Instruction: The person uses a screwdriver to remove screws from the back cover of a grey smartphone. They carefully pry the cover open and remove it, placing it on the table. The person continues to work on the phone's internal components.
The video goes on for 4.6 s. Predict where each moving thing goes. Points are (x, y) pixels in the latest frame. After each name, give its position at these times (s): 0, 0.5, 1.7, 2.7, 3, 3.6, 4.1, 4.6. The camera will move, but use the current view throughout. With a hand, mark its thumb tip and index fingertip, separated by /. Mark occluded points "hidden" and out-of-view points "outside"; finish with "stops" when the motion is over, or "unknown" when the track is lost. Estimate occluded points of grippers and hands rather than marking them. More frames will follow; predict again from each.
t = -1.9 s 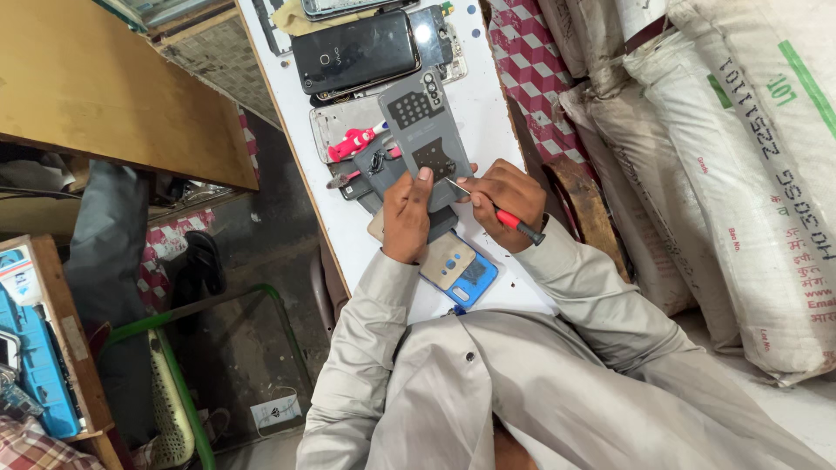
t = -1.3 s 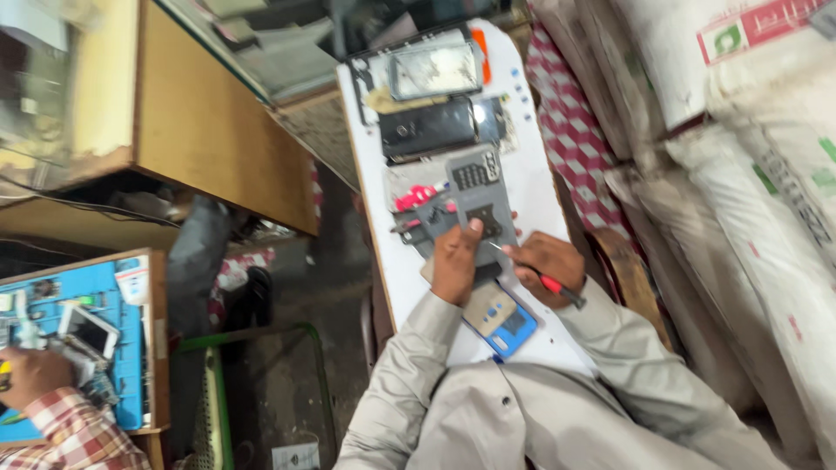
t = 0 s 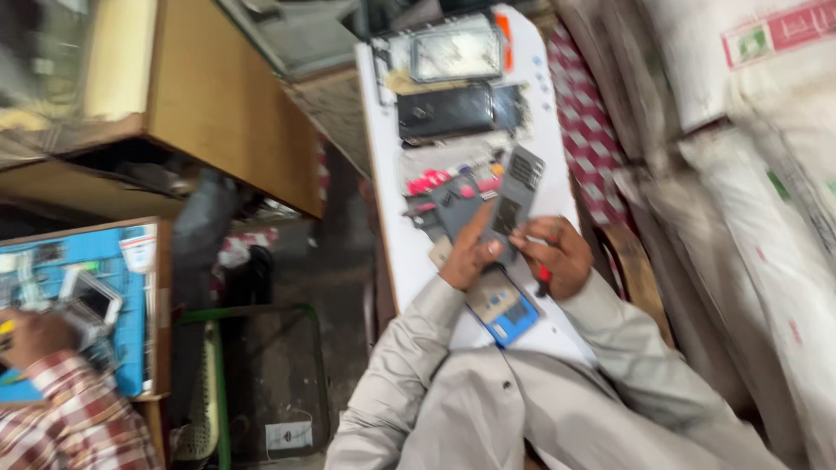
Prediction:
grey smartphone back cover: (509, 206) (523, 207) (525, 215) (533, 215) (535, 215) (531, 209) (538, 213) (540, 215)
red and black screwdriver: (543, 272) (549, 263) (559, 257) (554, 262) (562, 257) (572, 254) (566, 256) (574, 251)
left hand: (497, 245)/(507, 202) (480, 225)/(508, 212) (489, 220)/(514, 224) (492, 224)/(515, 235) (502, 225)/(513, 241) (489, 217)/(509, 226) (503, 222)/(517, 236) (511, 226)/(511, 237)
right hand: (517, 246)/(519, 238) (517, 239)/(524, 236) (521, 238)/(535, 235) (521, 240)/(529, 239) (525, 236)/(538, 235) (527, 242)/(548, 227) (530, 235)/(546, 236) (544, 228)/(558, 229)

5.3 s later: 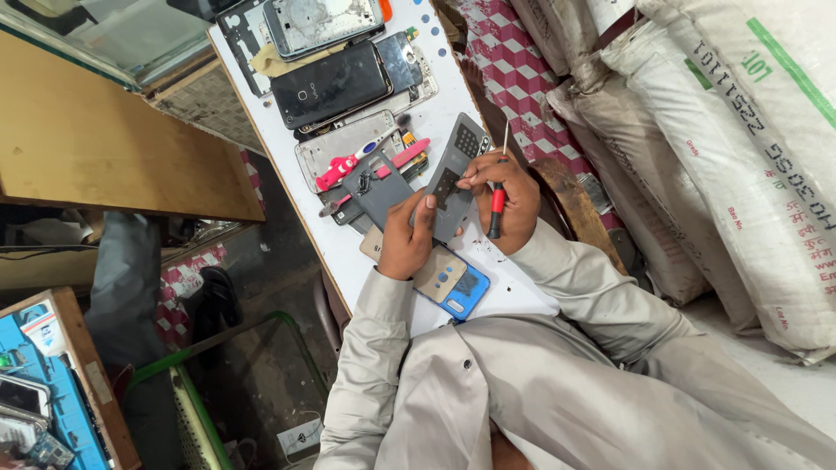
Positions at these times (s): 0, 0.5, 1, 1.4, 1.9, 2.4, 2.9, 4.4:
grey smartphone back cover: (451, 178) (444, 170) (437, 167) (451, 166) (429, 172) (419, 181) (418, 185) (436, 185)
red and black screwdriver: (499, 195) (506, 195) (506, 182) (505, 183) (486, 191) (472, 196) (467, 202) (485, 206)
left hand: (432, 197)/(438, 203) (417, 195)/(433, 192) (432, 203)/(424, 178) (451, 212)/(431, 180) (433, 217)/(394, 182) (419, 207)/(407, 200) (416, 206)/(403, 203) (443, 215)/(430, 192)
right hand: (466, 175)/(476, 177) (468, 180)/(483, 171) (474, 171)/(479, 158) (475, 173)/(475, 175) (457, 177)/(456, 179) (442, 182)/(447, 189) (437, 198)/(425, 187) (458, 188)/(447, 207)

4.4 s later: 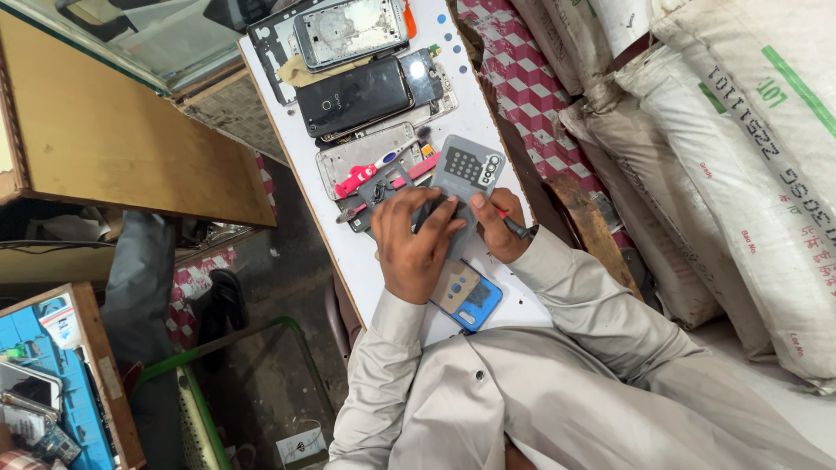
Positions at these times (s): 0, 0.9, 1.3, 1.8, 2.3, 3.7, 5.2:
grey smartphone back cover: (456, 193) (451, 193) (450, 193) (450, 198) (443, 197) (447, 196) (502, 163)
red and black screwdriver: (502, 215) (499, 215) (495, 216) (496, 219) (488, 221) (494, 219) (535, 211)
left hand: (462, 222)/(451, 200) (446, 208)/(440, 206) (439, 209)/(435, 209) (457, 214)/(443, 203) (429, 206)/(423, 207) (437, 214)/(431, 207) (384, 235)/(379, 212)
right hand: (477, 197)/(463, 216) (471, 201)/(483, 225) (469, 204)/(482, 226) (472, 203)/(471, 225) (461, 215)/(462, 223) (469, 207)/(475, 227) (518, 183)/(506, 169)

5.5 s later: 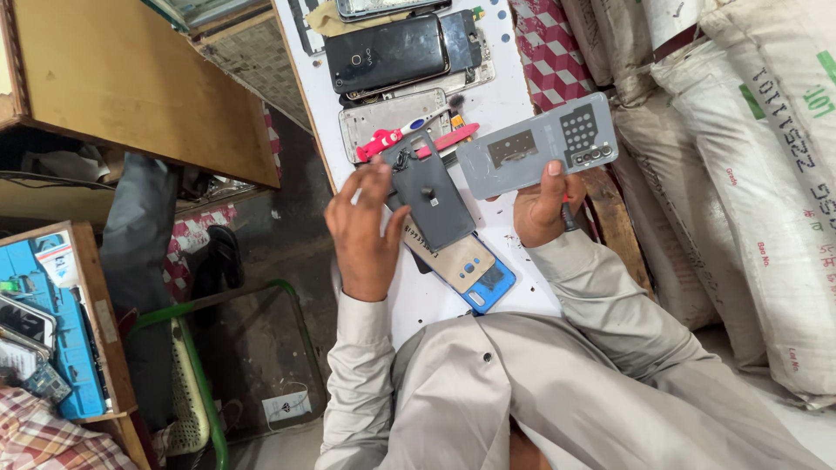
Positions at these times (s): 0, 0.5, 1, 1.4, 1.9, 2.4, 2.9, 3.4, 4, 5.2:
grey smartphone back cover: (537, 146) (494, 165) (500, 166) (491, 167) stops
red and black screwdriver: (564, 200) (534, 201) stops
left hand: (406, 210)/(388, 172) (466, 201)/(454, 180) (483, 180)/(478, 174) (469, 179)/(462, 173) (472, 178)/(463, 169) (483, 184)/(470, 171) (474, 177)/(463, 177) (466, 176)/(457, 173) (474, 182)/(470, 178) (456, 177)/(449, 173)
right hand: (551, 165)/(538, 149) (515, 181)/(501, 181) (517, 183)/(515, 205) (510, 184)/(487, 192) (512, 182)/(482, 177) (510, 188)/(485, 179) (505, 188)/(503, 207) (505, 184)/(507, 211) (513, 188)/(491, 183) (508, 181)/(476, 184)

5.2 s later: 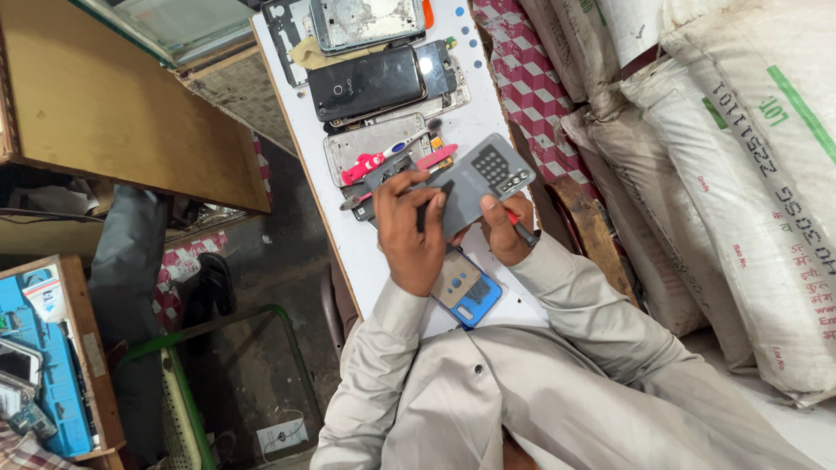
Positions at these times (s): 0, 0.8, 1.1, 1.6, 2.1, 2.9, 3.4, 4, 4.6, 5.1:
grey smartphone back cover: (470, 187) (464, 195) (461, 198) (458, 192) (467, 200) (467, 200) (471, 194) (471, 207) (466, 210) (467, 204)
red and black screwdriver: (512, 219) (509, 225) (506, 228) (502, 226) (515, 218) (515, 225) (518, 220) (507, 244) (501, 244) (508, 233)
left hand: (439, 196)/(432, 193) (446, 201)/(440, 198) (439, 198)/(433, 198) (432, 196)/(426, 199) (453, 202)/(449, 200) (447, 198)/(438, 203) (452, 199)/(437, 195) (473, 201)/(449, 191) (457, 199)/(449, 197) (448, 193)/(441, 195)
right hand: (488, 198)/(459, 202) (483, 207)/(489, 231) (480, 211)/(486, 232) (477, 211)/(472, 227) (480, 199)/(465, 191) (485, 194)/(461, 182) (495, 188)/(476, 177) (481, 215)/(470, 197) (474, 220)/(461, 194) (486, 207)/(469, 195)

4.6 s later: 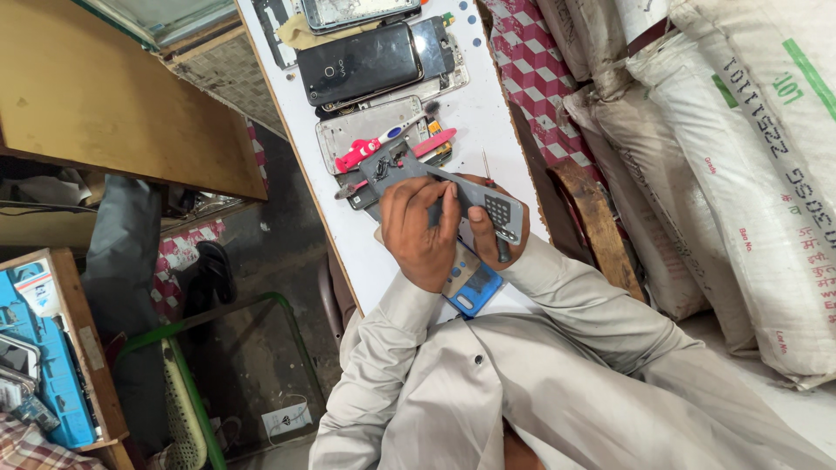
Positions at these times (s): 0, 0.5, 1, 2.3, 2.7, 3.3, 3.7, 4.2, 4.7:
grey smartphone back cover: (462, 198) (464, 191) (476, 178) (474, 189) stops
red and black screwdriver: (499, 232) (506, 220) (520, 212) (510, 226) (505, 229) (510, 227) (504, 232) (506, 227) (516, 218)
right hand: (471, 208)/(457, 181) (483, 194)/(466, 182) (500, 181)/(482, 172) (482, 206)/(452, 171) (478, 208)/(458, 176) (478, 209)/(451, 173) (474, 210)/(464, 176) (477, 206)/(462, 177) (485, 191)/(460, 173)

